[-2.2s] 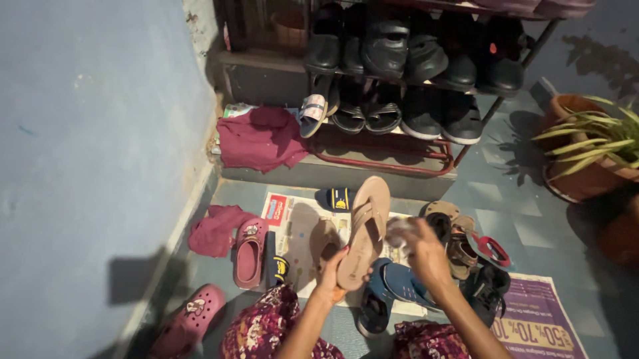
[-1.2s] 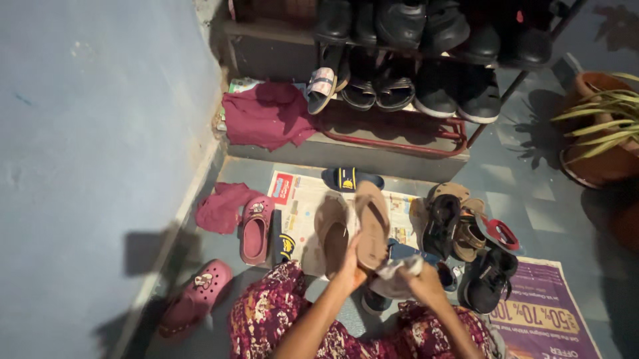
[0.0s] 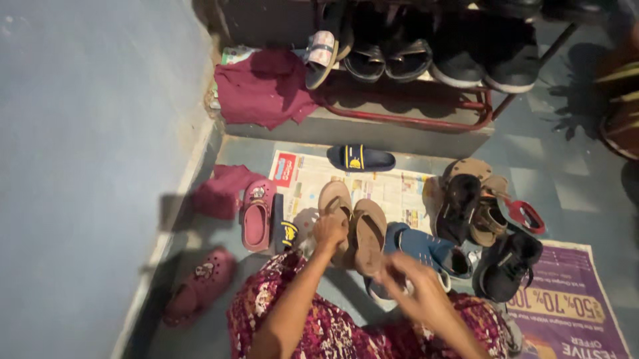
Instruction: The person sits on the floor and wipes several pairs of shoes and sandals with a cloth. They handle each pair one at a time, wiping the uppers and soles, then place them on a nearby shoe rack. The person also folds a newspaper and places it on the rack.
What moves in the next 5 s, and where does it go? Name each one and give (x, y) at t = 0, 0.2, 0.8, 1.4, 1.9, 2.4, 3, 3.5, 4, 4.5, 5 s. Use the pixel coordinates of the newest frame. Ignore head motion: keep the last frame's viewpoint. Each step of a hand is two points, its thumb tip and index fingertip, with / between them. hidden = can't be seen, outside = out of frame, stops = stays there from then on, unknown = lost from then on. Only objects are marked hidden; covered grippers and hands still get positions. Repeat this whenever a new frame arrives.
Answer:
tan flip-flop: (368, 235) (365, 239) (386, 207) (375, 230) (378, 239) (446, 179) (460, 50) (448, 31) (475, 51) stops
tan flip-flop: (335, 214) (336, 221) (337, 220) (345, 228) (343, 229) (387, 156) (409, 38) (396, 25) (418, 47) stops
purple-fronted newspaper: (561, 302) (561, 302) (561, 302) (561, 302) (561, 302) (561, 302) (561, 302) (561, 302) (561, 302) (565, 337) outside
left hand: (344, 221)/(333, 223) (341, 223)/(326, 216) (332, 188)/(326, 192) (341, 238)/(336, 229) (347, 238)/(345, 241) (359, 179)/(360, 178) (380, 70)/(379, 82) (370, 48)/(369, 61) (401, 167)/(399, 175) (469, 275)/(465, 275) (472, 255)/(471, 257)
right hand: (386, 279)/(382, 261) (369, 229)/(365, 210) (363, 213)/(375, 208) (378, 237)/(396, 231) (385, 258)/(383, 259) (447, 216)/(448, 210) (449, 87)/(450, 89) (438, 60)/(431, 67) (487, 171)/(474, 163) outside (581, 306)/(585, 280)

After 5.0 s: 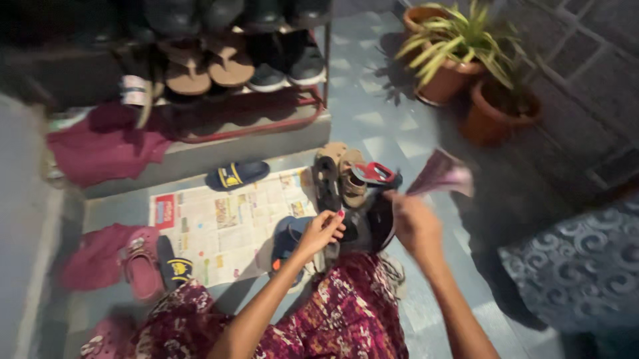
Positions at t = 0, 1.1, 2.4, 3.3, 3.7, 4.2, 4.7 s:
purple-fronted newspaper: (434, 182) (294, 219) (145, 248) (179, 215) (232, 189) (267, 210) (262, 200)
left hand: (338, 218)/(341, 220) (235, 212)/(241, 210) (140, 209)/(90, 193) (65, 115)/(37, 116) (97, 158)/(81, 159) (126, 160)/(111, 156) (107, 164)/(88, 139)
right hand: (402, 219)/(393, 199) (285, 275)/(284, 261) (275, 179)/(262, 169) (326, 178)/(326, 169) (373, 136)/(368, 139) (391, 126)/(396, 118) (386, 140)/(383, 130)

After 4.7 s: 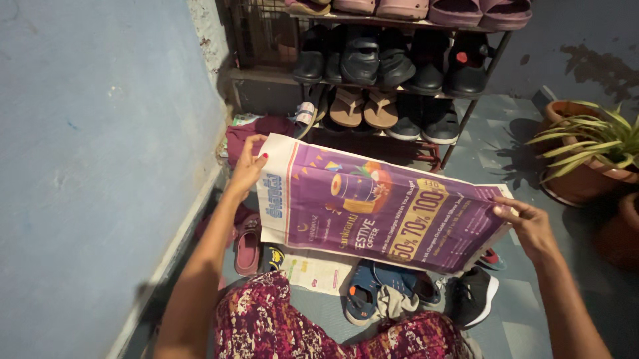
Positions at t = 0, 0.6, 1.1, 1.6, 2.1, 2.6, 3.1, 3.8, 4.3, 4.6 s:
purple-fronted newspaper: (379, 209) (397, 235) (362, 238) (407, 247) (409, 250) (397, 214) (392, 211) (371, 212) (386, 222) (386, 221)
left hand: (268, 157)/(265, 138) (356, 213)/(349, 189) (361, 211)/(362, 210) (380, 215)/(375, 212) (335, 189)/(333, 188) (318, 154)/(283, 134) (323, 147)/(309, 133) (325, 151)/(319, 138) (370, 168)/(366, 167) (321, 166)/(321, 148)
right hand: (495, 211)/(494, 201) (475, 210)/(478, 202) (508, 214)/(507, 206) (435, 223)/(431, 213) (415, 217)/(416, 195) (429, 151)/(424, 149) (459, 151)/(468, 143) (440, 168)/(446, 159) stops

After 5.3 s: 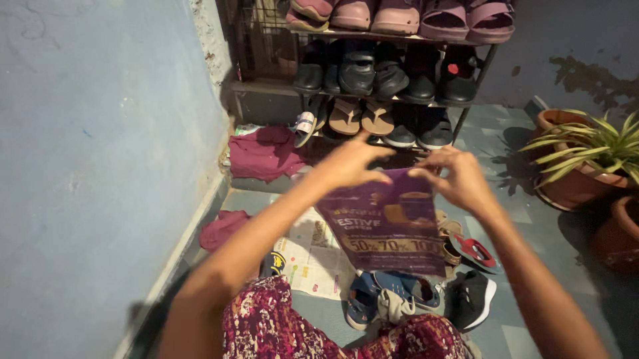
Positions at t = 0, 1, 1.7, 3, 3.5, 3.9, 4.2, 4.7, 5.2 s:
purple-fronted newspaper: (387, 221) (364, 192) (421, 244) (404, 248) (368, 175) (368, 165) stops
left hand: (383, 183)/(386, 154) (344, 140)/(340, 138) (326, 266)/(331, 264) (326, 235)/(316, 227) (310, 190)/(305, 183) (316, 178)/(310, 176) stops
right hand: (414, 177)/(421, 169) (427, 230)/(413, 235) (350, 298)/(340, 295) (466, 295)/(475, 282) (427, 207)/(431, 197) (428, 175)/(433, 167) (430, 174)/(431, 181) (428, 175)/(430, 177) (433, 178)/(436, 180)

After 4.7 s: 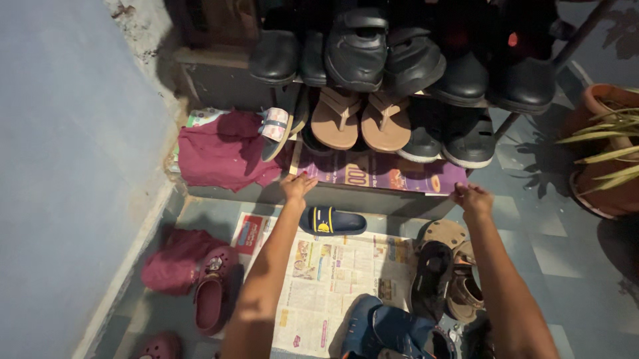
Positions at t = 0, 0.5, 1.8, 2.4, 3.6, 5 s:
pink clog with charm: (160, 348) (160, 348) (160, 348) (158, 345) (277, 266) (277, 266)
navy slide with yellow trim: (246, 295) (246, 295) (246, 295) (236, 297) (329, 305) (325, 341)
blue sneaker: (361, 327) (361, 327) (361, 327) (361, 327) (361, 327) (337, 336)
black sneaker with white sole: outside outside outside outside outside (395, 282)
left hand: (306, 173)/(303, 175) (306, 175)/(302, 174) (240, 274)/(227, 271) (151, 355)/outside (322, 296)/(310, 284) (334, 347)/(336, 330)
right hand: (458, 181)/(460, 183) (464, 184)/(467, 186) (301, 335)/(296, 317) (241, 313)/(249, 271) (352, 289)/(365, 278) (422, 295)/(433, 267)

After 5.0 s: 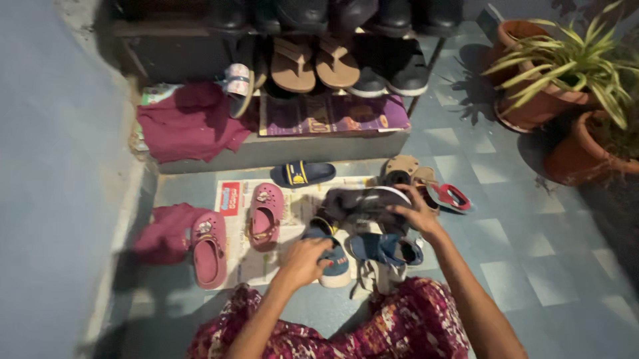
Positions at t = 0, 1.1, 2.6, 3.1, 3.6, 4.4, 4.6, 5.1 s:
blue sneaker: (329, 256) (231, 247) stops
black sneaker with white sole: (367, 207) (317, 228) (301, 239) stops
black sneaker with white sole: (395, 184) (405, 193) (340, 233) (342, 232) (343, 226) (390, 192) (403, 214) (410, 188)
left hand: (328, 264)/(327, 250) (309, 242)/(297, 250) (332, 244)/(327, 233) (337, 231)/(330, 231) (342, 233)/(331, 232) (352, 222)/(341, 187) (347, 209)/(358, 182) (305, 180)/(298, 177)
right hand: (391, 211)/(396, 189) (408, 203)/(409, 189) (379, 202)/(379, 200) (346, 252)/(359, 233) (350, 239)/(359, 228) (388, 211)/(388, 195) (386, 220)/(387, 202) (392, 200)/(396, 190)

